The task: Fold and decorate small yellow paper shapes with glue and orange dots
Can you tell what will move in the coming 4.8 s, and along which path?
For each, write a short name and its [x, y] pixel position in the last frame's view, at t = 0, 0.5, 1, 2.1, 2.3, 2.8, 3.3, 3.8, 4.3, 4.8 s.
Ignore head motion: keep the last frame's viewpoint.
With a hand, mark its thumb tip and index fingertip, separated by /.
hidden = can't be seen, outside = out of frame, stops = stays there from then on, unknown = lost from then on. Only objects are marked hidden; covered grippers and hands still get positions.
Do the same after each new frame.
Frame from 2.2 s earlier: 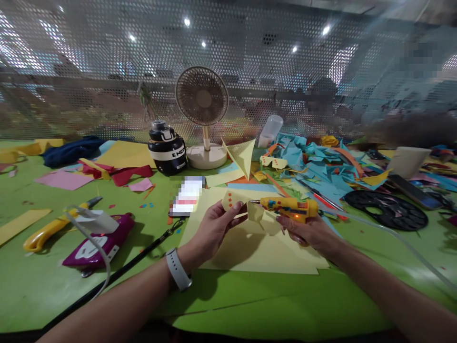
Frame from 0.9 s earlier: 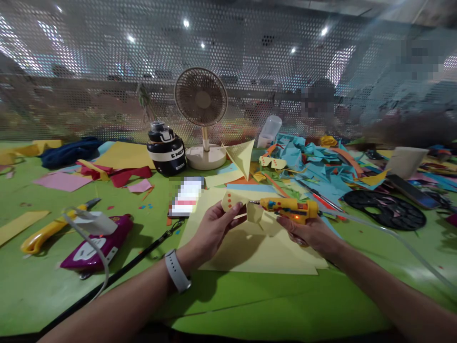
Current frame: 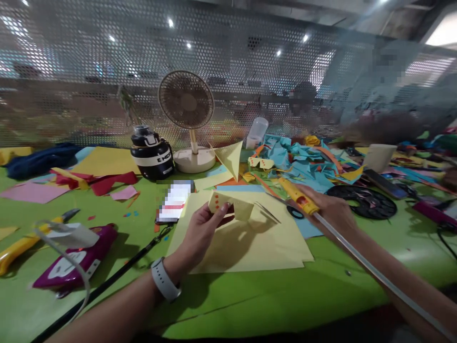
yellow hot glue gun: [298, 196] [346, 196] [351, 197] [325, 195] stops
small yellow paper shape with orange dots: [224, 203] [224, 202] [224, 203] [226, 204] [226, 204] [225, 202] [216, 192] [205, 187] [208, 194] [208, 194]
metal tweezers: [268, 212] [268, 212] [268, 212] [268, 212] [268, 212] [268, 212] [263, 193] [238, 201] [236, 206] [235, 208]
black plastic spool disc: [362, 201] [362, 201] [362, 201] [311, 188] stops
left hand: [229, 206]/[233, 205] [229, 206]/[231, 205] [230, 207]/[231, 207] [231, 208]/[231, 207] [231, 207]/[231, 206] [226, 204]/[228, 205] [214, 193]/[213, 195] [206, 190]/[204, 192] [208, 194]/[208, 195] [209, 194]/[209, 196]
right hand: [298, 204]/[294, 191] [348, 201]/[344, 198] [356, 209]/[347, 198] [340, 203]/[328, 191] [337, 198]/[328, 189] [271, 209]/[278, 211] [265, 199]/[263, 197] [232, 216]/[229, 220] [228, 210]/[229, 209] [227, 213]/[224, 212]

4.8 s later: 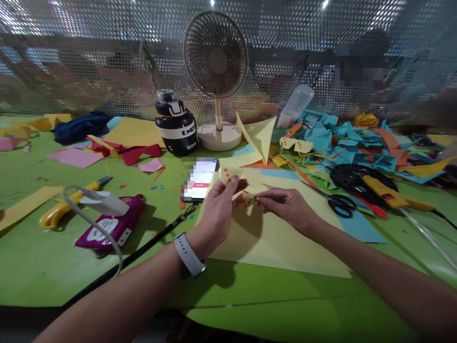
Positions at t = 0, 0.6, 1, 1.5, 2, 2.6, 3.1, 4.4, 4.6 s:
small yellow paper shape with orange dots: [239, 177] [241, 178] [239, 178] [252, 186] [254, 186] [254, 185] [254, 184] [256, 185] [254, 192]
metal tweezers: [270, 197] [271, 196] [274, 195] [287, 181] [287, 180] [291, 181] [292, 178] [296, 181] [296, 182]
left hand: [241, 178]/[240, 180] [243, 178]/[242, 180] [241, 178]/[240, 182] [253, 188]/[253, 192] [253, 188]/[253, 191] [255, 188]/[254, 190] [255, 187]/[254, 190] [258, 189]/[258, 191] [264, 193]/[261, 187]
right hand: [259, 202]/[254, 199] [258, 201]/[255, 200] [262, 198]/[259, 196] [280, 180]/[278, 178] [281, 182]/[278, 180] [282, 182]/[279, 179] [287, 177]/[285, 174] [285, 179]/[283, 177] [283, 180]/[281, 178]

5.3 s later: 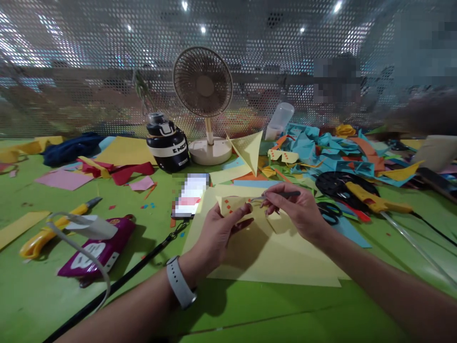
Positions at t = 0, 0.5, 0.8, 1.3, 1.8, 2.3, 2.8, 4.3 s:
metal tweezers: [277, 196] [278, 196] [295, 183] [279, 197] [278, 200] [278, 199] [273, 196] [268, 196]
right hand: [267, 195]/[266, 196] [268, 194]/[267, 195] [284, 178]/[273, 180] [263, 201]/[257, 195] [262, 201]/[257, 194] [263, 200]/[257, 193] [262, 203]/[255, 195] [258, 208]/[252, 199]

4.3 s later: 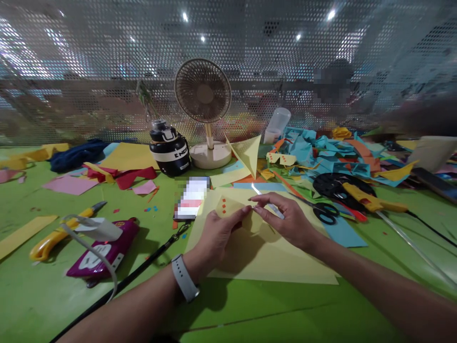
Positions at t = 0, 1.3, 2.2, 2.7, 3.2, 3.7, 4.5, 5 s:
yellow hot glue gun: [365, 199] [365, 199] [365, 199] [362, 198] [365, 178] [295, 200] [288, 205] [287, 206]
small yellow paper shape with orange dots: [236, 205] [248, 190] [236, 195] stops
metal tweezers: [266, 197] [278, 190] [271, 222] stops
left hand: [251, 207]/[249, 204] [245, 204]/[252, 207] [250, 207]/[247, 209] [249, 207]/[247, 212] [248, 208]/[246, 211] [250, 206]/[245, 212] [252, 208]/[251, 214] [253, 209]/[249, 215]
right hand: [257, 208]/[250, 200] [267, 193]/[263, 187] [319, 206]/[302, 194] [376, 206]/[363, 197] [351, 190]/[350, 192] [282, 212]/[282, 214] [275, 217]/[272, 215] [275, 218]/[267, 210]

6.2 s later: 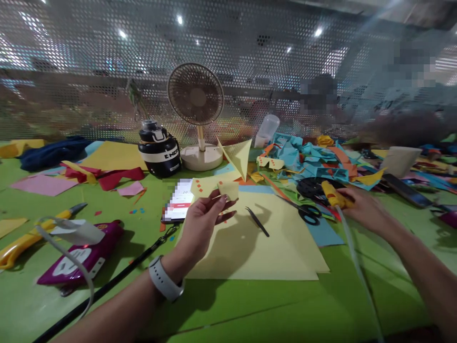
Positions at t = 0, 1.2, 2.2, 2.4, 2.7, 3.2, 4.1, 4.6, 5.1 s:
yellow hot glue gun: [333, 194] [327, 202] stops
small yellow paper shape with orange dots: [214, 187] [198, 181] [213, 185] [212, 185] [209, 186] [201, 183] [205, 185] stops
metal tweezers: [258, 222] [250, 203] [235, 221] [238, 217] [235, 209] [242, 195] [240, 205] stops
left hand: [229, 198]/[224, 197] [210, 187]/[204, 186] [229, 199]/[228, 200] [227, 198]/[224, 197] [219, 194]/[216, 192] [214, 189]/[209, 189] [215, 191]/[211, 192] stops
right hand: [330, 206]/[332, 196] [256, 213]/[255, 209] [239, 230]/[241, 223] [239, 225]/[242, 216] [240, 208]/[240, 205] [237, 192]/[232, 194] [233, 206]/[230, 207] stops

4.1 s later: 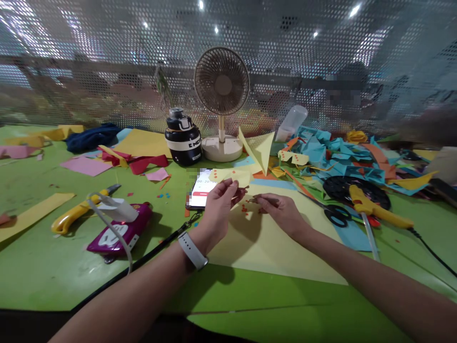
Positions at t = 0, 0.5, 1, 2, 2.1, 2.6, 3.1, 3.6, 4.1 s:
small yellow paper shape with orange dots: [231, 176] [231, 176] [232, 176] [232, 176] [231, 177] [246, 186] stops
metal tweezers: [264, 199] [266, 199] [266, 199] [268, 199] [270, 196] [284, 190] stops
left hand: [241, 183]/[236, 184] [242, 183]/[237, 184] [243, 184]/[238, 185] [242, 184]/[237, 185] [241, 184]/[236, 185] [258, 196]/[254, 196] [261, 197]/[257, 197] stops
right hand: [257, 199]/[252, 200] [259, 199]/[253, 200] [258, 199]/[253, 201] [260, 197]/[256, 199] [263, 195]/[258, 196] [273, 187]/[268, 186] [272, 189]/[266, 187] [275, 187]/[269, 186] [274, 190]/[270, 189]

